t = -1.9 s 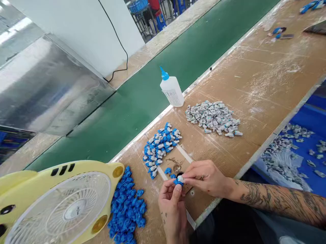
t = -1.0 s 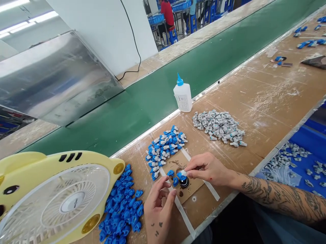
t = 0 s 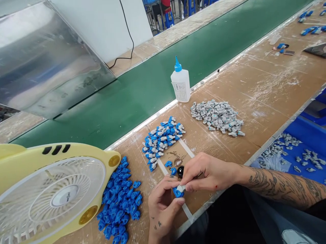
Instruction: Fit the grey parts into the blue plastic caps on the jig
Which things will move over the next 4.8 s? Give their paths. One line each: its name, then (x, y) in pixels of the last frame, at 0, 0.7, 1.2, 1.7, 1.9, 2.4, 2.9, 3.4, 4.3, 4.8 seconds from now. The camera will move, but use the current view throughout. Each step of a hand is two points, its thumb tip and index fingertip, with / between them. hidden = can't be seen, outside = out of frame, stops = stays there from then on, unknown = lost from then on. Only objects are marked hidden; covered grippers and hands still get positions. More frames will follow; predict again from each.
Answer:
batch of blue and grey assembled pieces: (162, 139) (162, 139) (162, 139) (162, 139) (158, 140) (158, 131) (143, 110) (162, 95) stops
blue plastic cap: (178, 192) (182, 162) (182, 136) hidden hidden hidden hidden hidden hidden hidden
small grey part: (181, 188) (186, 158) (185, 134) hidden hidden hidden hidden hidden hidden hidden
blue plastic cap: hidden hidden hidden (141, 176) (140, 155) (147, 137) (133, 110) (128, 105) (150, 146) (163, 170)
left hand: (184, 197)/(183, 187) (172, 180)/(163, 164) (136, 184)/(144, 180) (144, 175)/(141, 172) (142, 154)/(141, 153) (148, 133)/(148, 132) (135, 107)/(132, 108) (131, 104)/(130, 104) unknown
right hand: (182, 191)/(179, 193) (187, 158)/(185, 161) (185, 136)/(185, 139) (178, 140)/(176, 130) (169, 154)/(162, 125) (159, 149)/(153, 124) (142, 120)/(138, 105) (163, 102)/(163, 104) (190, 115)/(191, 118) (191, 144)/(189, 149)

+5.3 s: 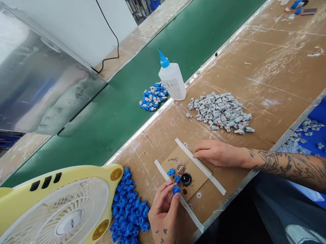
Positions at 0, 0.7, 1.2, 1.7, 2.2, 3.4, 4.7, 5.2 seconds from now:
blue plastic cap: (176, 190) (183, 183) (180, 186) (169, 176) (171, 138) stops
small grey part: (194, 155) (194, 153) (186, 183) (173, 174) (175, 140) stops
blue plastic cap: hidden hidden hidden hidden hidden (184, 184) (170, 145) (170, 145)
small grey part: hidden hidden hidden hidden hidden (189, 162) (174, 144) (174, 144)
blue plastic cap: hidden hidden hidden hidden hidden hidden (148, 195) (183, 187)
left hand: (177, 193)/(172, 187) (184, 187)/(184, 181) (184, 187)/(178, 186) (172, 179)/(168, 171) (140, 207)/(152, 195) (187, 189)/(183, 183) (151, 195)/(152, 189) (182, 189)/(183, 180)
right hand: (201, 154)/(193, 162) (196, 154)/(196, 157) (188, 186)/(183, 186) (172, 172)/(170, 172) (183, 118)/(187, 117) (190, 163)/(187, 164) (191, 122)/(193, 124) (196, 123)/(198, 127)

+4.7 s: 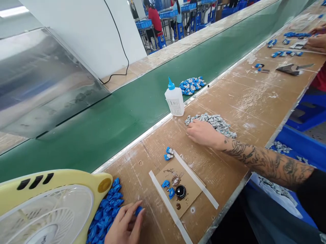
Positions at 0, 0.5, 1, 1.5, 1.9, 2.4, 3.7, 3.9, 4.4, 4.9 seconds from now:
blue plastic cap: (139, 211) (178, 198) (181, 197) (175, 200) (163, 170) (167, 161) stops
small grey part: hidden hidden (187, 175) (179, 197) (166, 167) (170, 160) stops
small grey part: hidden hidden hidden hidden hidden hidden (193, 168) (193, 172) (185, 182) (178, 192)
left hand: (142, 211)/(144, 204) (178, 201)/(178, 192) (181, 201)/(181, 193) (177, 200)/(173, 196) (146, 202)/(142, 191) (124, 218)/(130, 207) (178, 202)/(178, 192) (178, 199)/(180, 190) (177, 198)/(173, 197) (180, 197)/(175, 194)
right hand: (188, 135)/(190, 137) (193, 137)/(194, 140) (190, 175)/(184, 177) (179, 198)/(176, 201) (166, 169)/(166, 171) (183, 135)/(184, 136) (193, 171)/(189, 172) (194, 174)/(188, 173) (188, 182)/(184, 182) (176, 195)/(174, 198)

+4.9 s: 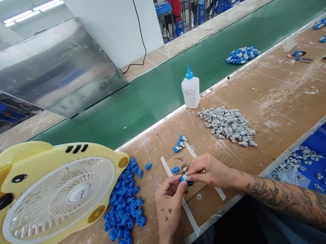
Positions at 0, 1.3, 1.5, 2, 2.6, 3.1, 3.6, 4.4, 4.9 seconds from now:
blue plastic cap: (182, 180) (169, 146) stops
small grey part: (186, 178) (171, 147) stops
blue plastic cap: hidden (168, 180) (181, 185) (185, 182) (183, 181) (168, 151) stops
small grey part: hidden (200, 160) (198, 166) (199, 168) (187, 180) (172, 151) stops
blue plastic cap: hidden hidden hidden hidden hidden hidden (142, 173) (183, 185) (182, 189)
left hand: (188, 182)/(183, 178) (173, 180)/(169, 175) (184, 188)/(181, 181) (190, 184)/(184, 179) (187, 182)/(183, 181) (169, 150)/(167, 150) (144, 173)/(147, 171) (187, 187)/(183, 179) (183, 189)/(177, 182)
right hand: (185, 179)/(183, 182) (200, 160)/(196, 163) (200, 166)/(197, 167) (201, 169)/(196, 169) (188, 183)/(183, 184) (202, 128)/(203, 130) (201, 131)/(203, 132) (199, 164)/(194, 165) (200, 165)/(197, 166)

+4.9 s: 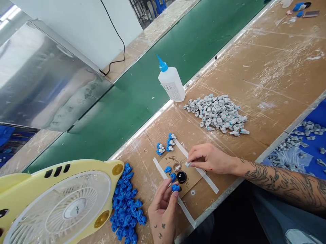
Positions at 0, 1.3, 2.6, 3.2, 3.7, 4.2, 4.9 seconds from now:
blue plastic cap: (175, 188) (173, 181) (162, 141) stops
small grey part: (188, 164) (176, 181) (165, 139) stops
blue plastic cap: hidden hidden (131, 171) (163, 185) (172, 187) (173, 189) (179, 181)
left hand: (174, 190)/(170, 182) (173, 185)/(172, 179) (131, 178)/(137, 171) (163, 189)/(159, 181) (173, 188)/(169, 183) (174, 195)/(172, 195) (181, 184)/(179, 177)
right hand: (189, 164)/(186, 166) (175, 184)/(175, 187) (166, 137)/(169, 138) (194, 132)/(194, 134) (200, 159)/(196, 162) (200, 155)/(192, 158) (197, 159)/(196, 162)

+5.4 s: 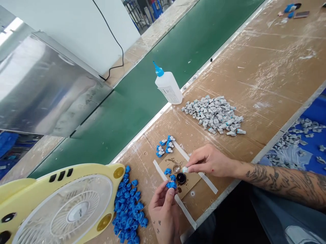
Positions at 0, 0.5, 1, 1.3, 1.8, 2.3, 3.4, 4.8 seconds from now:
blue plastic cap: (172, 185) (170, 185) (162, 184) (164, 184) (155, 166) (158, 159) stops
small grey part: (185, 169) (172, 185) (165, 184) (166, 183) (159, 164) (161, 157) stops
blue plastic cap: hidden hidden hidden hidden hidden (134, 186) (175, 183) (171, 184)
small grey part: hidden hidden hidden hidden hidden (201, 143) (187, 160) (173, 183)
left hand: (171, 187)/(167, 183) (171, 188)/(169, 182) (162, 188)/(162, 182) (166, 187)/(164, 181) (156, 166)/(156, 163) (135, 186)/(140, 178) (177, 188)/(173, 181) (173, 185)/(170, 184)
right hand: (184, 170)/(184, 171) (171, 189)/(172, 190) (165, 187)/(165, 186) (165, 188)/(167, 189) (204, 140)/(208, 143) (203, 143)/(199, 145) (189, 161)/(186, 162) (174, 187)/(173, 187)

